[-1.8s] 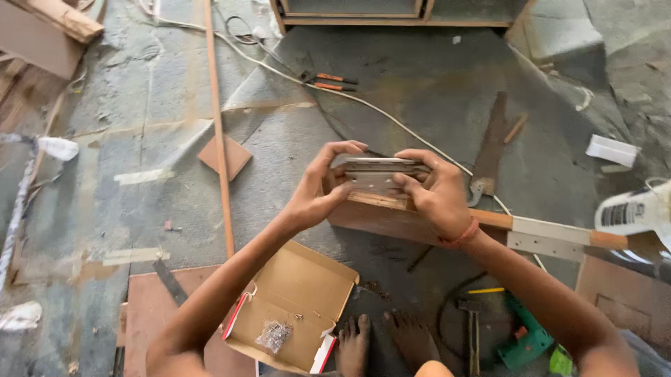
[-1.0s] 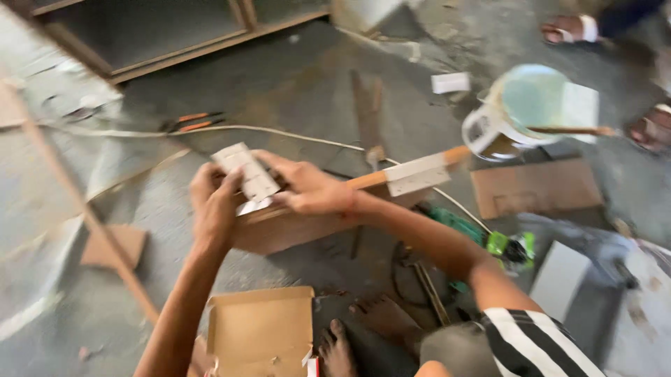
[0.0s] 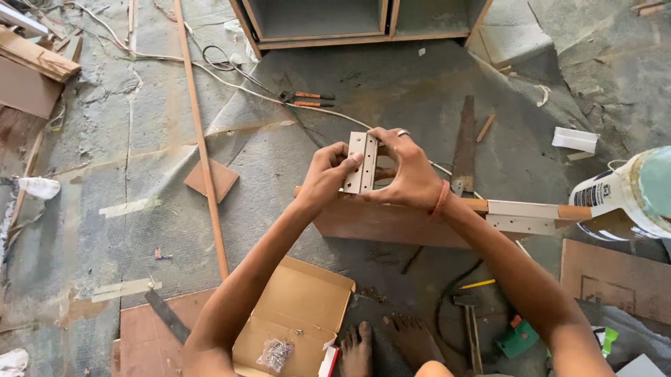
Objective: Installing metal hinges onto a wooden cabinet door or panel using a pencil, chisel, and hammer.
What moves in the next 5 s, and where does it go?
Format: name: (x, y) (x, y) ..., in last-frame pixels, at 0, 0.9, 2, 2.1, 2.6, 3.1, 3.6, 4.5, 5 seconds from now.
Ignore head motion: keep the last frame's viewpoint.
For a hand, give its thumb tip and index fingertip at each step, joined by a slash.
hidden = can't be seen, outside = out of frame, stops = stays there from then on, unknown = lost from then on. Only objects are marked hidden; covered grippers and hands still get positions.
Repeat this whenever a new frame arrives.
steel butt hinge: (361, 163) (369, 163) (364, 188) (365, 188) (365, 192) (364, 198) (363, 198) (363, 203) (363, 204)
left hand: (358, 155)/(358, 164) (360, 154)/(357, 159) (343, 189)/(339, 176) (343, 190)/(337, 179) (342, 198)/(338, 182) (342, 201)/(336, 188) (346, 214)/(340, 184) (347, 213)/(345, 195) (349, 214)/(346, 195)
right hand: (361, 197)/(366, 133) (380, 159)/(367, 156) (379, 195)/(383, 193) (381, 197)/(382, 193) (386, 199)/(381, 188) (380, 209)/(379, 198) (384, 210)/(379, 199) (378, 221)/(373, 198) (380, 217)/(372, 199)

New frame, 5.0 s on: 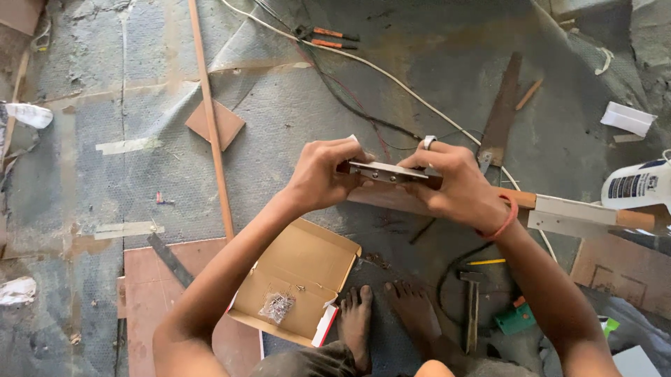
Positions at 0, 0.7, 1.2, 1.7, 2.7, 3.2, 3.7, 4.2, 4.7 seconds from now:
steel butt hinge: (388, 173) (380, 188) (382, 187) (381, 185) (371, 192) (379, 185) (386, 186) (385, 188) (376, 186)
wooden cabinet door panel: (477, 204) (482, 200) (488, 195) (487, 192) (479, 193) (494, 187) (495, 184) (497, 187) (488, 192)
left hand: (370, 182)/(368, 160) (353, 185)/(368, 169) (353, 185)/(365, 172) (356, 189)/(366, 172) (334, 185)/(347, 164) (363, 191)/(360, 169) stops
right hand: (406, 190)/(399, 168) (412, 195)/(397, 171) (410, 194)/(399, 169) (406, 199)/(399, 170) (407, 211)/(397, 183) (408, 217)/(402, 171) (425, 194)/(423, 170) (421, 195)/(419, 174) (414, 207)/(401, 178)

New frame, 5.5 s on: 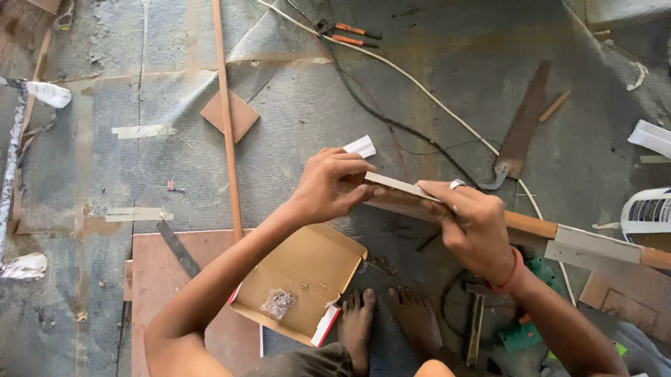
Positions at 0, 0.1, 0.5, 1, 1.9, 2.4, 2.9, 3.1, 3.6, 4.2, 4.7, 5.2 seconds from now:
steel butt hinge: (401, 190) (401, 186) (402, 171) (405, 165) (412, 158) (416, 160) (413, 163) (411, 158) (401, 169) stops
wooden cabinet door panel: (503, 223) (505, 225) (495, 227) (500, 228) (496, 221) (493, 218) (487, 218) (496, 220) stops
left hand: (372, 191)/(373, 174) (378, 191)/(371, 178) (375, 176)/(362, 160) (403, 176)/(371, 145) (413, 170)/(375, 152) (409, 175)/(374, 168) (378, 179)/(375, 179) (378, 178)/(367, 148) (373, 179)/(364, 151) (373, 177)/(363, 160) (376, 183)/(372, 157) (378, 179)/(374, 156)
right hand: (430, 204)/(423, 182) (429, 200)/(421, 183) (428, 179)/(421, 176) (429, 178)/(425, 172) (439, 163)/(439, 171) (446, 154)/(443, 159) (444, 155)/(439, 164) (443, 153)/(441, 162) (433, 175)/(425, 168) (415, 190)/(417, 163) stops

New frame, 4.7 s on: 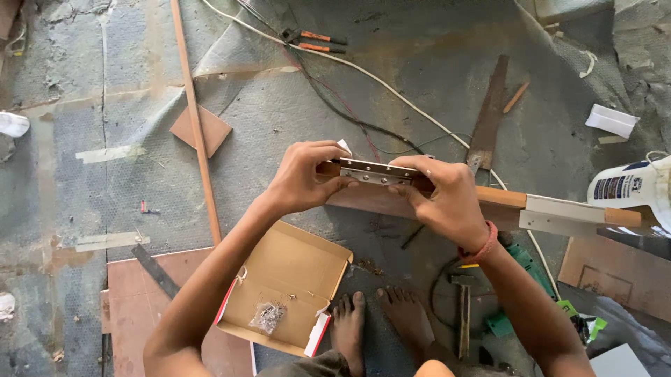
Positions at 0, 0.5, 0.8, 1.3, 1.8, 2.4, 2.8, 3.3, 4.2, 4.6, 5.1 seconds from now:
yellow pencil with blue end: (470, 266) (470, 266) (470, 266) (470, 266) (470, 266) (470, 266) (470, 266) (475, 265) (480, 265) (514, 282) (448, 183)
left hand: (354, 186)/(348, 161) (356, 182)/(350, 160) (356, 182)/(351, 161) (354, 184)/(352, 162) (350, 188)/(357, 163) (354, 186)/(359, 170) (356, 184)/(354, 168) (353, 184)/(356, 170) (365, 186)/(364, 170) stops
right hand: (393, 189)/(392, 164) (393, 187)/(393, 164) (391, 189)/(395, 169) (392, 190)/(393, 174) (393, 189)/(394, 173) (391, 194)/(393, 173) (410, 184)/(394, 168) (410, 183)/(397, 167) (494, 276)/(488, 266) (522, 283)/(493, 275) (441, 199)/(424, 190)

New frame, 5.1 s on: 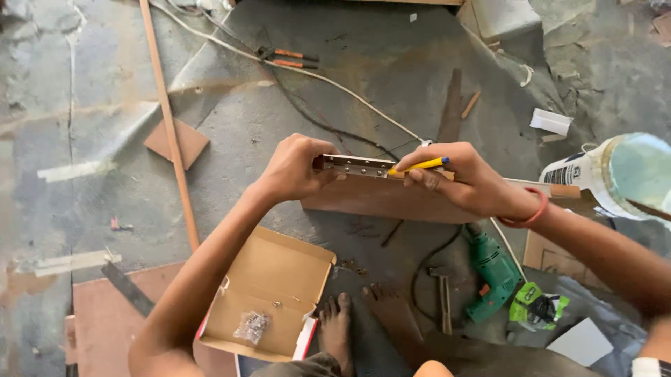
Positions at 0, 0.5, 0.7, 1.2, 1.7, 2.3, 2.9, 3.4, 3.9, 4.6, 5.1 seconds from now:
yellow pencil with blue end: (419, 165) (410, 172) (409, 173) (405, 177) (399, 178) stops
right hand: (415, 180)/(399, 174) (406, 181)/(398, 168) (407, 182)/(398, 168) (407, 190)/(394, 172) (401, 191)/(387, 173) (398, 185)/(389, 169) (408, 185)/(388, 170) (407, 182)/(388, 169) (414, 181)/(390, 170) (409, 182)/(390, 170) (407, 193)/(387, 173)

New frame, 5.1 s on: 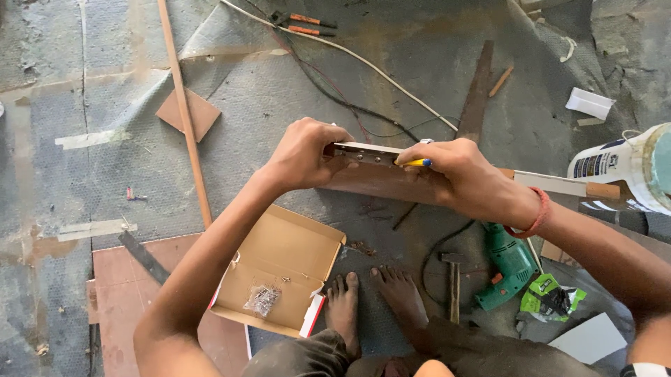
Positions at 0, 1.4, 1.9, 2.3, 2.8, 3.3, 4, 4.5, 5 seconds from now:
yellow pencil with blue end: (416, 162) (417, 162) (440, 150) (398, 135) (394, 143) (398, 143) (398, 141) (447, 140) (364, 164)
left hand: (350, 164)/(349, 148) (345, 164)/(349, 149) (347, 164)/(346, 149) (346, 163)/(348, 150) (348, 165)/(347, 151) (336, 168)/(347, 147) stops
right hand: (422, 181)/(401, 160) (427, 175)/(402, 161) (452, 162)/(423, 149) (383, 171)/(382, 143) (379, 172)/(379, 142) (383, 174)/(381, 141) (386, 174)/(382, 142) (443, 155)/(424, 129) (366, 179)/(355, 163)

